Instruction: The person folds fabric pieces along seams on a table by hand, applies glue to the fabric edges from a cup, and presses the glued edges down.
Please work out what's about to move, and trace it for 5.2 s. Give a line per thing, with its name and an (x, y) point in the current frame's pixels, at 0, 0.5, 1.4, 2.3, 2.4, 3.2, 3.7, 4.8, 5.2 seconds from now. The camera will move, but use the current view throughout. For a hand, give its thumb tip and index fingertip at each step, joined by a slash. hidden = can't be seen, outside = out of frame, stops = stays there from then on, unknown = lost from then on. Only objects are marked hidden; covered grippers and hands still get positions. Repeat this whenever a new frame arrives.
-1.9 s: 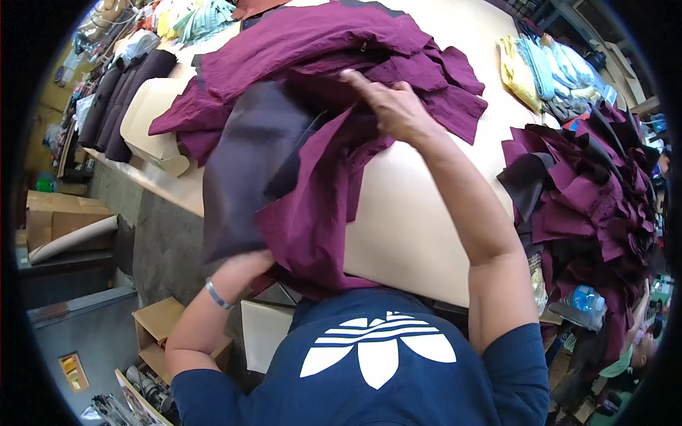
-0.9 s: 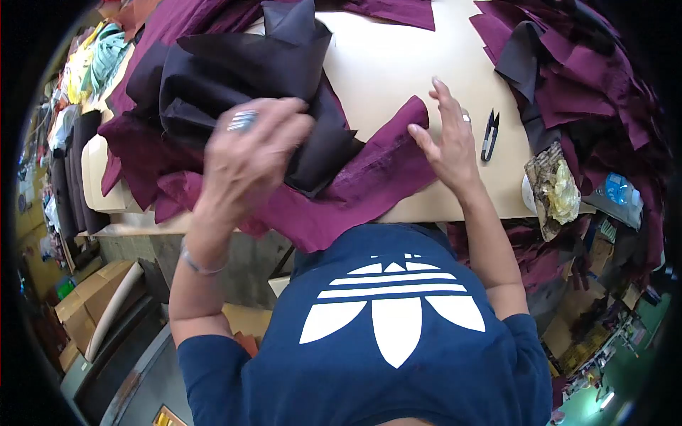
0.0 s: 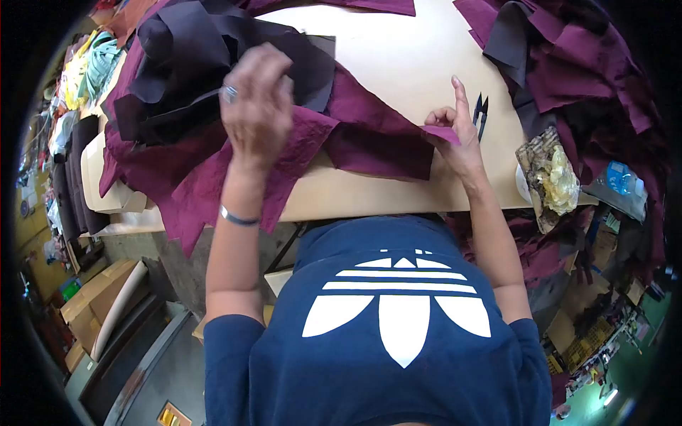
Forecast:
maroon fabric piece with black lining: (279, 122) (279, 123) (277, 117) (277, 117) (276, 117) (276, 119) (276, 118) (255, 123) (256, 121)
left hand: (291, 84)/(291, 63) (326, 155)/(325, 144) (376, 116)/(379, 102) (378, 120)/(377, 115) (377, 121)/(377, 115) (394, 128)/(399, 122) (401, 129)/(406, 127) (414, 135)/(418, 134) (420, 137)/(426, 137)
right hand: (422, 131)/(451, 80) (426, 101)/(440, 48) (409, 83)/(397, 41) (402, 80)/(389, 50) (402, 78)/(388, 49) (400, 82)/(386, 60) (401, 85)/(384, 62) (401, 96)/(387, 66) (400, 94)/(386, 66)

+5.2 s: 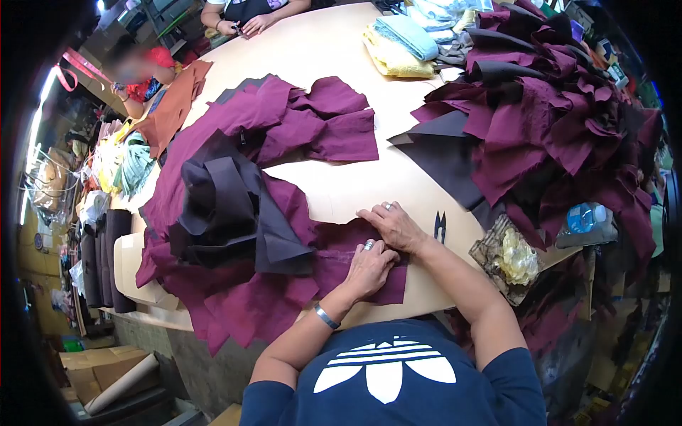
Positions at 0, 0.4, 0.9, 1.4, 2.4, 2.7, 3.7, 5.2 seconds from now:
maroon fabric piece with black lining: (272, 259) (272, 259) (274, 254) (279, 257) (279, 255) (278, 255) (284, 260) (289, 259)
left hand: (391, 261)/(397, 260) (388, 264)/(403, 260) (365, 260)/(366, 253) (369, 259)/(370, 254) (335, 260)/(339, 255) (322, 261)/(326, 256) (378, 273)/(377, 261) (389, 282)/(401, 265)
right hand: (373, 231)/(360, 211) (374, 228)/(359, 211) (379, 223)/(359, 210) (373, 220)/(355, 207) (372, 219)/(355, 210) (372, 220)/(357, 210) (382, 231)/(365, 212) (397, 228)/(383, 214)

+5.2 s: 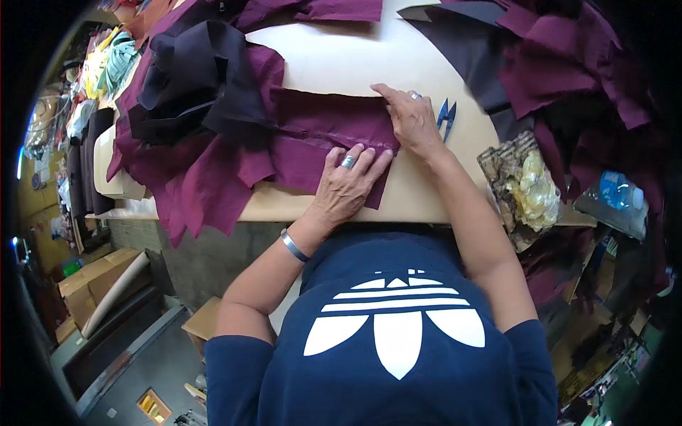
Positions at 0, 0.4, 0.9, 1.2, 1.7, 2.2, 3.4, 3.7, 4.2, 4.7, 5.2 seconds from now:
maroon fabric piece with black lining: (243, 126) (238, 133) (240, 134) (237, 140) stops
left hand: (366, 171)/(386, 151) (352, 168)/(371, 148) (347, 164)/(361, 144) (336, 166)/(349, 146) (349, 179)/(361, 159) (325, 167)/(335, 144) (312, 164)/(323, 139) (315, 166)/(332, 144) (304, 164)/(315, 144) (306, 164)/(317, 139) (300, 171)/(306, 152)
right hand: (390, 106)/(374, 84) (386, 108)/(370, 81) (383, 105)/(361, 82) (369, 103)/(341, 80) (365, 104)/(333, 84) (349, 105)/(324, 80) (329, 111)/(297, 85) (330, 110)/(297, 86) (320, 106)/(290, 79) (322, 104)/(292, 84) (314, 106)/(284, 82)

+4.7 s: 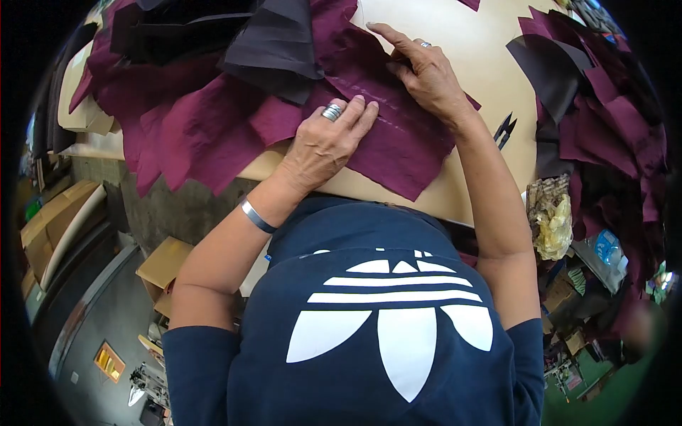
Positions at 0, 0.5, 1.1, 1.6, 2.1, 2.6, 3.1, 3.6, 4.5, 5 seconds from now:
maroon fabric piece with black lining: (264, 80) (263, 78) (262, 75) (261, 70) (260, 70) (264, 65) (242, 47) (254, 58) (251, 61) (250, 63)
left hand: (352, 127)/(377, 103) (342, 134)/(357, 114) (339, 125)/(369, 103) (327, 118)/(347, 98) (323, 114)/(354, 89) (326, 118)/(362, 94) (331, 114)/(359, 94) (307, 113)/(324, 93) (316, 109)/(356, 87) (306, 103)/(331, 77)
right hand: (392, 63)/(370, 25) (382, 61)/(361, 19) (378, 58)/(357, 18) (369, 55)/(350, 8) (365, 72)/(356, 6) (407, 121)/(404, 46) (371, 65)/(359, 4) (376, 51)/(357, 1) (362, 59)/outside (356, 49)/outside

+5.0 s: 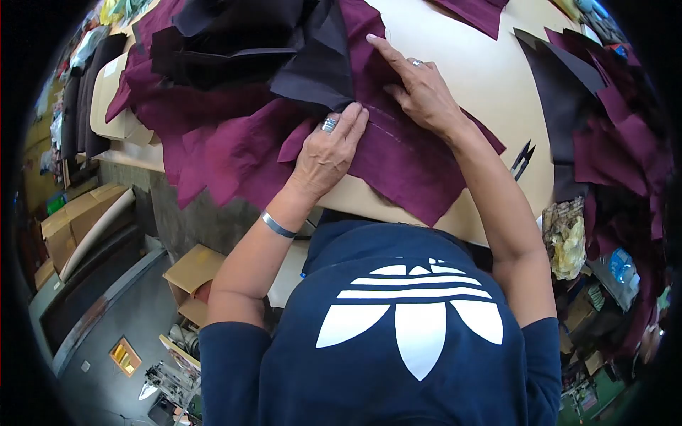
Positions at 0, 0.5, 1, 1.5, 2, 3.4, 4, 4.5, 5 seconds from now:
maroon fabric piece with black lining: (293, 96) (294, 94) (291, 96) (291, 95) (294, 87) (305, 85) (288, 87) (286, 88) (288, 93)
black thread snips: (522, 161) (522, 161) (522, 161) (522, 161) (522, 161) (522, 161) (522, 149) (381, 100) (384, 97)
left hand: (345, 135)/(367, 112) (345, 136)/(370, 115) (330, 112)/(334, 97) (325, 108)/(326, 96) (356, 102)/(328, 92) (352, 136)/(380, 117) (369, 138)/(371, 109) (360, 131)/(347, 86) (341, 115)/(349, 87)
right hand: (389, 84)/(371, 35) (393, 83)/(374, 41) (385, 144)/(357, 125) (378, 146)/(344, 130) (375, 147)/(363, 121) (490, 157)/(514, 126) (518, 154)/(539, 132) (384, 111)/(371, 82) (373, 115)/(355, 113)

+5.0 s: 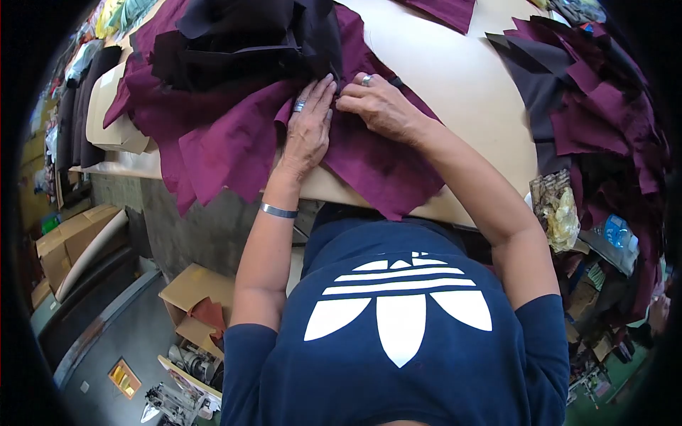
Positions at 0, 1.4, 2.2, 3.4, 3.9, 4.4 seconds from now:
maroon fabric piece with black lining: (279, 91) (286, 86) (286, 85) (291, 91) (263, 128) (315, 65)
black thread snips: (368, 89) (505, 121) stops
left hand: (329, 110)/(335, 83) (355, 150)/(353, 101) (331, 89)/(348, 96) (364, 153)/(355, 144) (358, 195)/(354, 175) (289, 183)/(303, 160)
right hand: (358, 107)/(342, 106) (441, 158)/(458, 112) (410, 97)/(434, 66) (429, 69)/(459, 27) (188, 76)/(167, 32) outside

